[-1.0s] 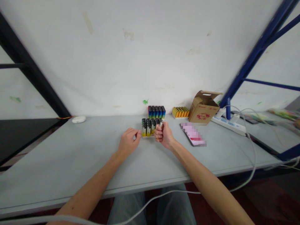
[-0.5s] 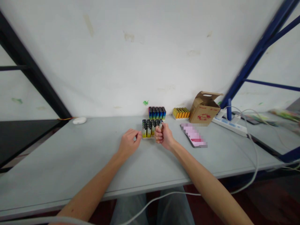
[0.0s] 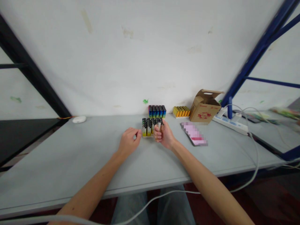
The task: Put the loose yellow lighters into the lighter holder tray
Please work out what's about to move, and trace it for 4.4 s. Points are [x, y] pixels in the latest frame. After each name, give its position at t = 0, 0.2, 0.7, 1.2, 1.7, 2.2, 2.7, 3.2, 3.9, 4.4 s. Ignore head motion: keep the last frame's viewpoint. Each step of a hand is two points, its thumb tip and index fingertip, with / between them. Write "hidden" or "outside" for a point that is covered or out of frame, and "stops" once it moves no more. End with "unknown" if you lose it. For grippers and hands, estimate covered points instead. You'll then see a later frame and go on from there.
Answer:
yellow lighter: [159, 129] [159, 128] [157, 131] [156, 130] [153, 130] [153, 130] [153, 131] [153, 130] [153, 130] hidden
left hand: [140, 131]/[141, 137] [140, 131]/[141, 137] [139, 131]/[140, 137] [139, 130]/[139, 135] [142, 134]/[139, 127] [141, 134]/[140, 129] [141, 134]/[140, 129] [142, 136]/[140, 128] [143, 137]/[141, 129] [142, 137]/[142, 130]
right hand: [160, 119]/[159, 130] [161, 119]/[158, 128] [155, 125]/[150, 126] [156, 123]/[149, 125] [153, 129]/[151, 124] [153, 133]/[154, 129] [154, 131]/[153, 126] [159, 127]/[162, 116] [158, 136]/[159, 124] [155, 137]/[156, 124]

